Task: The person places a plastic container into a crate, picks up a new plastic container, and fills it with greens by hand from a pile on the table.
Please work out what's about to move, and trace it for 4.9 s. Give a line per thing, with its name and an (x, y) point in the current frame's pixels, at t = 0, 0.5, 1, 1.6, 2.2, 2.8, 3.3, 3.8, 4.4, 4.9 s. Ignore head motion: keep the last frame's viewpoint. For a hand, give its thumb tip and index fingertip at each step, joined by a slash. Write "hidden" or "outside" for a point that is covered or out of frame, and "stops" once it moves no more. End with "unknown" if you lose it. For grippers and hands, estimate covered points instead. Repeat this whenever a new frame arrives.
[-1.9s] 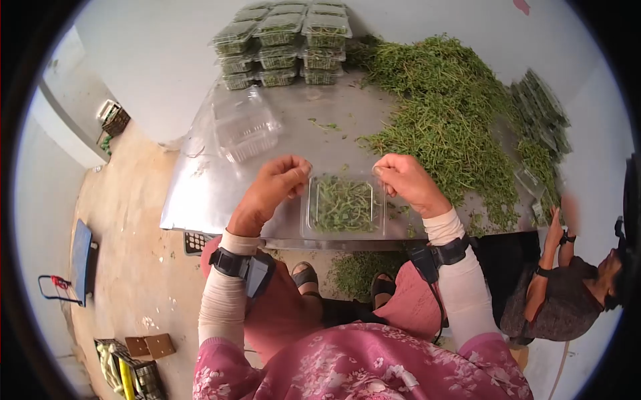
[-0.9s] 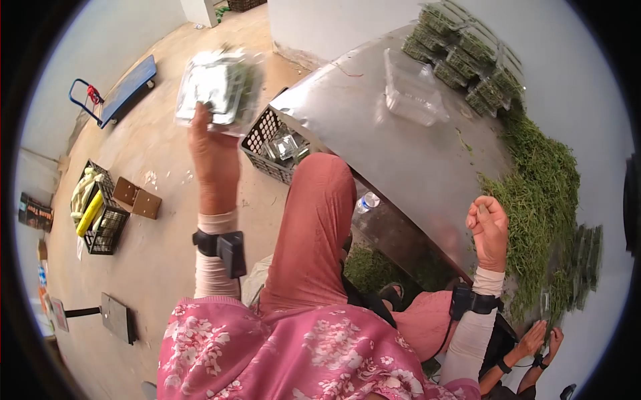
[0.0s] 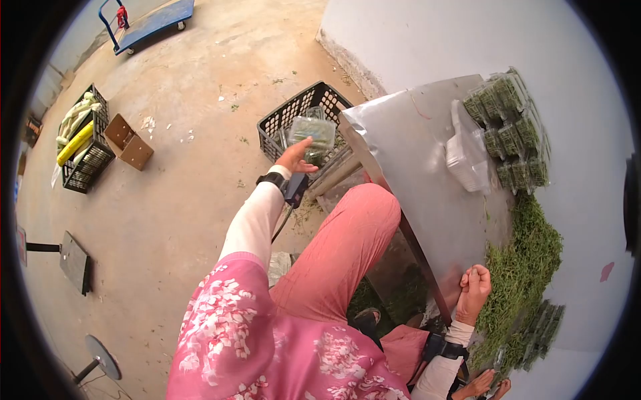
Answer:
clear clamshell container packed with greens: (311, 134) (326, 138) hidden hidden hidden hidden hidden hidden hidden hidden
stack of empty clear clamshell containers: (468, 150) (468, 150) (468, 150) (468, 150) (468, 150) (468, 150) (468, 150) (468, 150) (471, 150) (467, 170)
left hand: (308, 140)/(301, 148) (303, 184)/(302, 190) (367, 210)/(357, 209) unknown

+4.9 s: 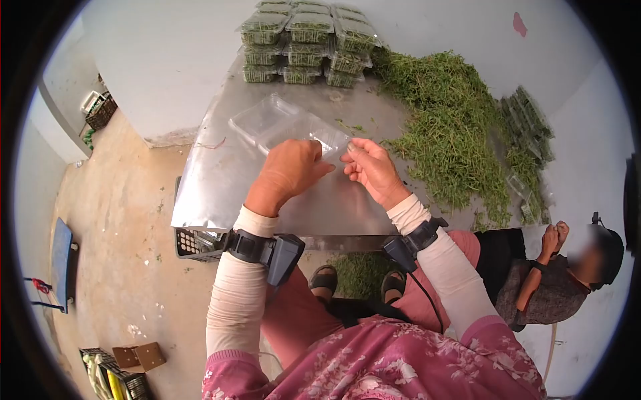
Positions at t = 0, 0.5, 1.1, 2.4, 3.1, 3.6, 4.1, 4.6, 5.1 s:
stack of empty clear clamshell containers: (288, 130) (291, 132) (291, 132) (288, 132) (285, 124) (286, 130) (296, 152) (297, 149) (247, 130)
open clear clamshell container: hidden hidden hidden hidden hidden hidden (314, 143) (395, 106) (385, 164)
left hand: (328, 169)/(310, 167) (333, 164)/(316, 168) (329, 158)/(315, 165) (326, 156)/(317, 157) (319, 132)/(310, 143) (327, 142)/(316, 150) (375, 172)/(371, 163) (357, 191)/(360, 183) (313, 142)/(314, 132)
right hand: (350, 148)/(348, 142) (345, 151)/(342, 144) (346, 152)/(343, 145) (339, 159)/(340, 156) (334, 164)/(339, 162) (360, 159)/(372, 139) (378, 149)/(374, 138) (427, 162)/(429, 153) (432, 185)/(431, 179)

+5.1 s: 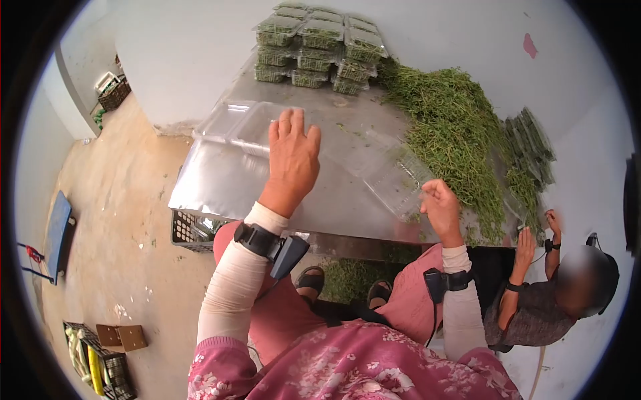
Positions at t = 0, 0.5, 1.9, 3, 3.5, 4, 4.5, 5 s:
open clear clamshell container: (379, 170) (379, 182) (367, 185) (361, 191) (360, 185) stops
large clump of greens: hidden hidden hidden (459, 145) (471, 143) (439, 147) (432, 139) (472, 119)
left hand: (309, 141)/(311, 131) (337, 157)/(320, 149) (305, 167)/(302, 158) (305, 167)/(301, 161) (300, 164)/(297, 158) (300, 167)/(298, 160) (300, 170)/(299, 157) (298, 165)/(296, 153)
right hand: (424, 195)/(423, 189) (415, 196)/(417, 194) (453, 161)/(453, 146) (461, 151)/(462, 141) (477, 148)/(478, 133) (433, 140)/(438, 118) (437, 142)/(433, 129) (491, 125)/(491, 112)

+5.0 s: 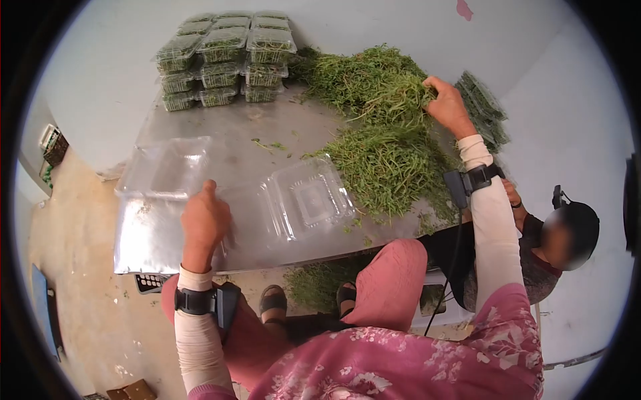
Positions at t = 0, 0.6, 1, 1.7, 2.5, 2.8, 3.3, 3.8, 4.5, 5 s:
handful of greens: hidden hidden hidden hidden (392, 159) (393, 157) (393, 153) (319, 208) (307, 208) (311, 217)
large clump of greens: (403, 100) (388, 152) (407, 134) hidden hidden hidden hidden hidden hidden hidden
left hand: (216, 202)/(212, 187) (225, 203)/(215, 189) (224, 207)/(219, 191) (307, 251)/(303, 226) (293, 240)/(297, 227) (295, 241)/(302, 224) (302, 250)/(312, 230) stops
right hand: (426, 102)/(424, 88) (392, 167)/(390, 142) (423, 139)/(426, 124) (370, 178)/(360, 162) (398, 152)/(397, 143) (399, 148)/(398, 142) (402, 137)/(400, 135) (343, 187)/(342, 176) (321, 213)/(310, 202) (327, 200)/(319, 183)

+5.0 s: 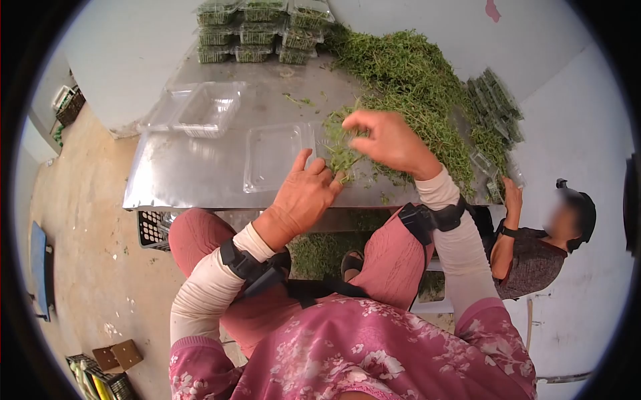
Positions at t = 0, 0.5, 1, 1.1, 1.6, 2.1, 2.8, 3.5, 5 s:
left hand: (327, 192)/(338, 174) (329, 191)/(336, 176) (332, 195)/(342, 179) (333, 194)/(342, 178) (346, 159)/(347, 149) (336, 128)/(334, 130) (315, 108)/(320, 116) (358, 180)/(339, 169) (361, 197)/(356, 163)
right hand: (357, 143)/(350, 128) (366, 161)/(360, 153) (365, 155)/(362, 151) (368, 154)/(365, 148) (362, 149)/(360, 145) (347, 123)/(345, 120) (370, 119)/(367, 119) (358, 138)/(351, 137) (345, 128)/(335, 116)

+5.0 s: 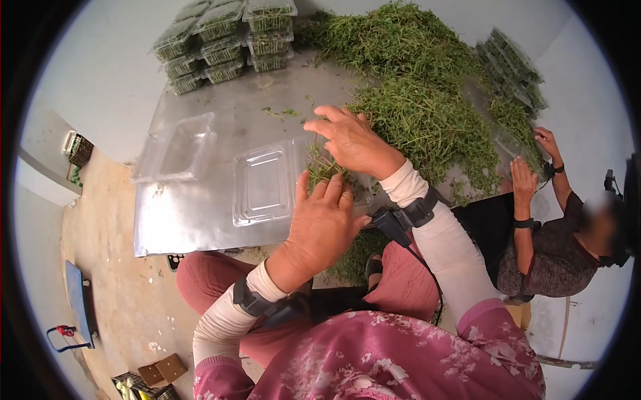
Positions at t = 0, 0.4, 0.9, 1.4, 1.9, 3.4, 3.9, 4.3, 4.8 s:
handful of greens: (327, 170) (325, 173) (326, 172) (318, 172) (312, 165) (316, 164) (316, 166) (313, 164) (308, 166)
handful of greens: hidden hidden hidden hidden hidden (384, 142) (384, 123) (388, 115) (372, 100)
left hand: (357, 220)/(345, 182) (342, 215)/(345, 182) (335, 218)/(337, 186) (323, 204)/(326, 191) (329, 205)/(326, 176) (328, 206)/(325, 191) (324, 202)/(325, 187) (325, 205)/(327, 183) (319, 207)/(321, 188)
right hand: (329, 140)/(314, 128) (327, 130)/(327, 126) (335, 139)/(331, 130) (327, 161)/(325, 160) (378, 129)/(382, 129) (401, 153)/(394, 147) (391, 125)/(392, 122) (394, 116)/(394, 117) (384, 99)/(381, 96)

